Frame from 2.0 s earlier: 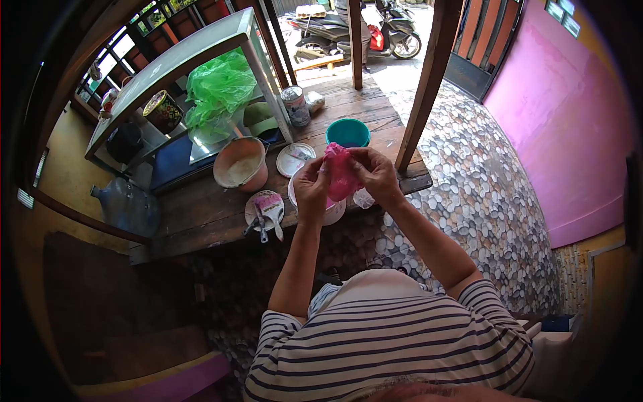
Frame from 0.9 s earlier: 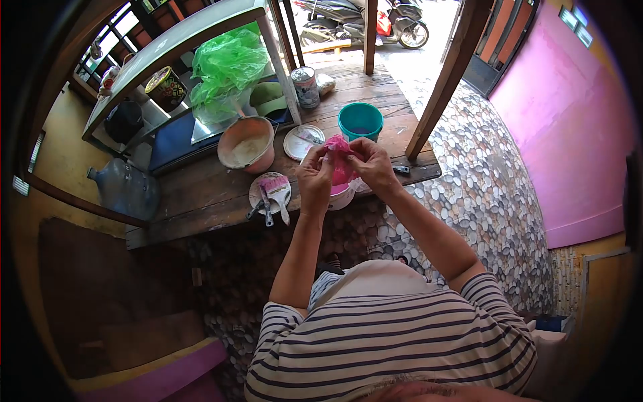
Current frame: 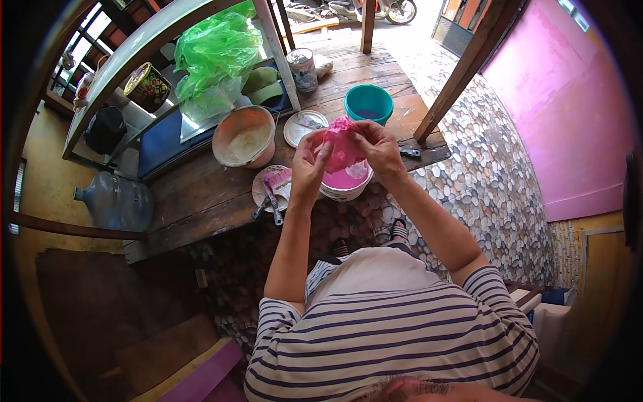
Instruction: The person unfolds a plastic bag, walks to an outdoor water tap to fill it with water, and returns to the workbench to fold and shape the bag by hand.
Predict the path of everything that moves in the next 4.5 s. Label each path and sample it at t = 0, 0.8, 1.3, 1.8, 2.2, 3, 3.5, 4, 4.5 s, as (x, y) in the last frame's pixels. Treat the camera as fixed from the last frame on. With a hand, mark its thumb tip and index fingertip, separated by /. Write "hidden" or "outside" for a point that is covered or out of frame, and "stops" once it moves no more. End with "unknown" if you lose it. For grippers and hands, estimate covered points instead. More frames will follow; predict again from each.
pink plastic bag: (343, 146) (350, 134) (346, 130) (338, 138) (338, 141) (323, 135) (319, 133) (325, 132) (317, 132)
clear crumpled plastic bag: hidden (368, 160) (366, 156) (359, 163) (359, 165) (360, 175) (358, 175) (366, 173) (360, 173)
left hand: (329, 145)/(327, 134) (340, 156)/(339, 148) (326, 149)/(330, 138) (327, 148)/(326, 141) (330, 146)/(330, 140) (313, 140)/(315, 135) (311, 138)/(311, 132) (322, 139)/(317, 130) (316, 138)/(312, 132)
right hand: (352, 134)/(347, 127) (362, 118)/(357, 111) (359, 116)/(354, 108) (347, 128)/(342, 120) (345, 131)/(341, 125) (340, 145)/(335, 127) (335, 143)/(330, 132) (338, 139)/(333, 129) (336, 139)/(330, 136)

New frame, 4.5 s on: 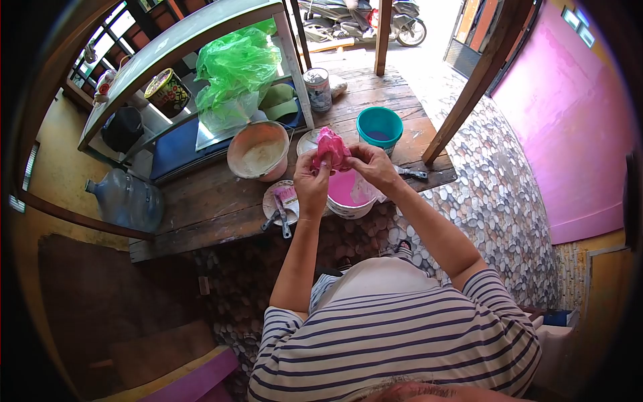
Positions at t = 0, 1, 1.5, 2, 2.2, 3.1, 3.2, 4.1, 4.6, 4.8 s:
pink plastic bag: (330, 150) (334, 149) (332, 148) (335, 142) (336, 141) (337, 140) (340, 140) (346, 141) (364, 140) (370, 141)
clear crumpled plastic bag: (368, 191) (370, 189) (369, 186) (376, 177) (380, 175) (383, 174) (382, 177) (383, 183) stops
left hand: (329, 155)/(325, 150) (332, 151)/(335, 149) (320, 147)/(324, 145) (319, 142)/(322, 135) (315, 137)/(319, 133) (312, 134)/(317, 130) (316, 133)/(315, 128) (322, 140)/(324, 135) (309, 165)/(301, 138) (208, 154)/(199, 144)
right hand: (346, 158)/(341, 155) (348, 153)/(346, 149) (350, 153)/(346, 143) (358, 142)/(352, 136) (361, 137)/(357, 134) (360, 132)/(353, 130) (356, 132)/(352, 131) (362, 132)/(362, 134) (376, 143)/(375, 139) (381, 145)/(380, 140)

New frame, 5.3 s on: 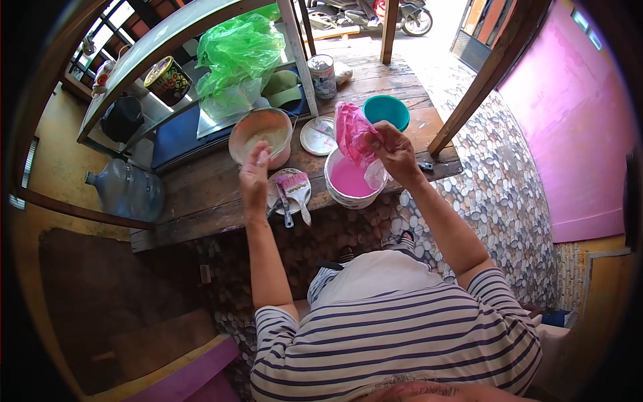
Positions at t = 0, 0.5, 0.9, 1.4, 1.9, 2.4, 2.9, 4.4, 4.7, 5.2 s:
pink plastic bag: (355, 134) (357, 139) (353, 139) (344, 143) (317, 155) (344, 152) (364, 141) (368, 135) (375, 131) (377, 129)
clear crumpled plastic bag: (375, 175) (380, 177) (379, 175) (379, 173) (367, 164) (401, 162) (413, 158) stops
left hand: (265, 153)/(264, 142) (341, 154)/(335, 136) (340, 151)/(338, 142) (327, 159)/(323, 153) (310, 177)/(299, 171) (328, 170)/(322, 167) (348, 159)/(341, 154) (365, 165)/(363, 160) (357, 165)/(351, 165) (355, 170)/(359, 170)
right hand: (367, 139)/(365, 136) (368, 145)/(366, 141) (367, 141)/(364, 138) (362, 139)/(358, 133) (329, 141)/(320, 134) (360, 139)/(351, 135) (380, 141)/(366, 123) (387, 135)/(373, 118) (394, 133)/(381, 116) (393, 131)/(381, 112)

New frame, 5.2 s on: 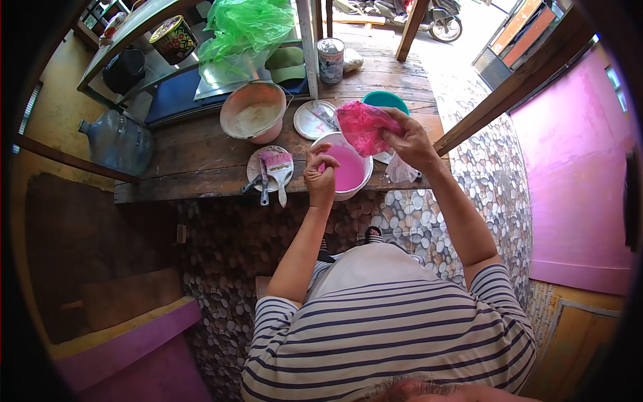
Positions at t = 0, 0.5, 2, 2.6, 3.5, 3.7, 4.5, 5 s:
pink plastic bag: (365, 127) (363, 128) (362, 132) (358, 136) (358, 133) (359, 133) (347, 129) (347, 132)
clear crumpled plastic bag: (401, 169) (399, 169) (405, 175) (403, 168) (402, 167) (404, 167) (383, 171) (370, 177)
left hand: (336, 164)/(338, 165) (347, 150)/(340, 150) (357, 156)/(368, 148) (362, 159)/(367, 153) (353, 160)/(358, 151) (342, 145)/(348, 137) (338, 130)/(346, 122) (342, 128)/(345, 123)
right hand: (381, 133)/(374, 111) (379, 134)/(371, 111) (376, 124)/(372, 115) (373, 129)/(365, 116) (381, 128)/(368, 117) (371, 127)/(367, 119) (370, 138)/(365, 128) (359, 148)/(365, 137)

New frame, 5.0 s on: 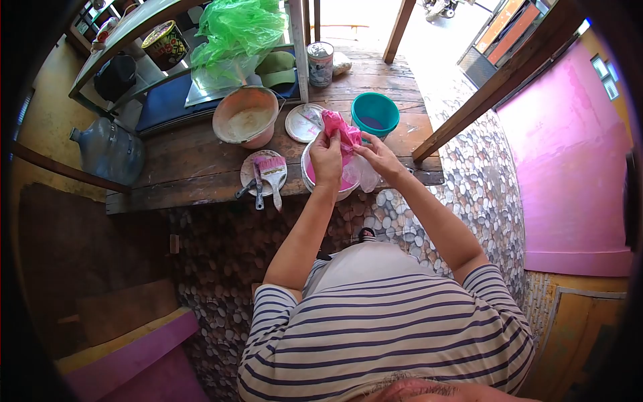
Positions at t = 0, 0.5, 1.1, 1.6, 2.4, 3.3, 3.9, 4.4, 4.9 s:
pink plastic bag: (342, 133) (347, 136) (348, 137) (354, 140) (356, 141) (355, 142) (352, 141) (349, 142) (355, 139)
clear crumpled plastic bag: (366, 175) (373, 178) (378, 179) (380, 177) (376, 180) (372, 178) (369, 181) (375, 185) (394, 177)
left hand: (337, 128)/(340, 124) (343, 135)/(347, 133) (347, 136)/(352, 138) (345, 141)/(351, 139) (346, 141)/(346, 138) (343, 137)/(345, 137) (342, 137)/(340, 136) (335, 132)/(334, 129) (335, 123)/(338, 123)
right hand: (354, 147)/(358, 137) (357, 151)/(358, 137) (358, 145)/(356, 142) (360, 141)/(361, 140) (355, 146)/(358, 141) (357, 141)/(359, 132) (354, 147)/(353, 139) (359, 145)/(356, 144) (368, 134)/(367, 138)

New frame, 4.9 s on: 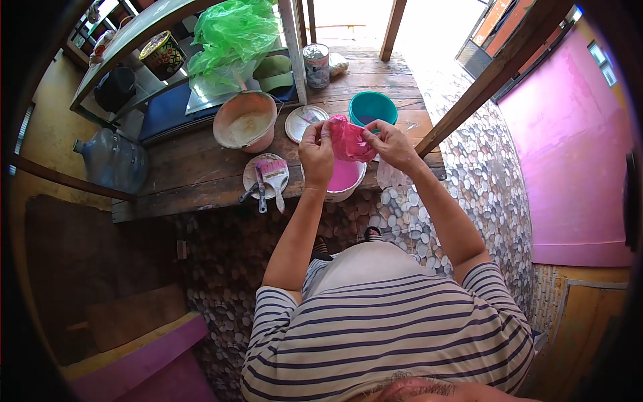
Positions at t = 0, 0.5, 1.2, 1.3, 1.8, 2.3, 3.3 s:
pink plastic bag: (351, 139) (347, 130) (354, 123) (355, 123) (351, 119) (357, 126) (362, 118)
clear crumpled plastic bag: (392, 175) (399, 163) (397, 160) (392, 158) (394, 160) (383, 161) (383, 151)
left hand: (329, 123)/(333, 123) (321, 114)/(328, 115) (327, 108)/(336, 108) (328, 108)/(335, 107) (333, 112)/(331, 108) (348, 118)/(346, 111) (350, 138)/(356, 139)
right hand: (363, 133)/(363, 137) (371, 128)/(370, 127) (370, 121)/(370, 121) (371, 120)/(372, 121) (373, 119)/(370, 115) (358, 120)/(356, 114) (366, 105)/(367, 103)

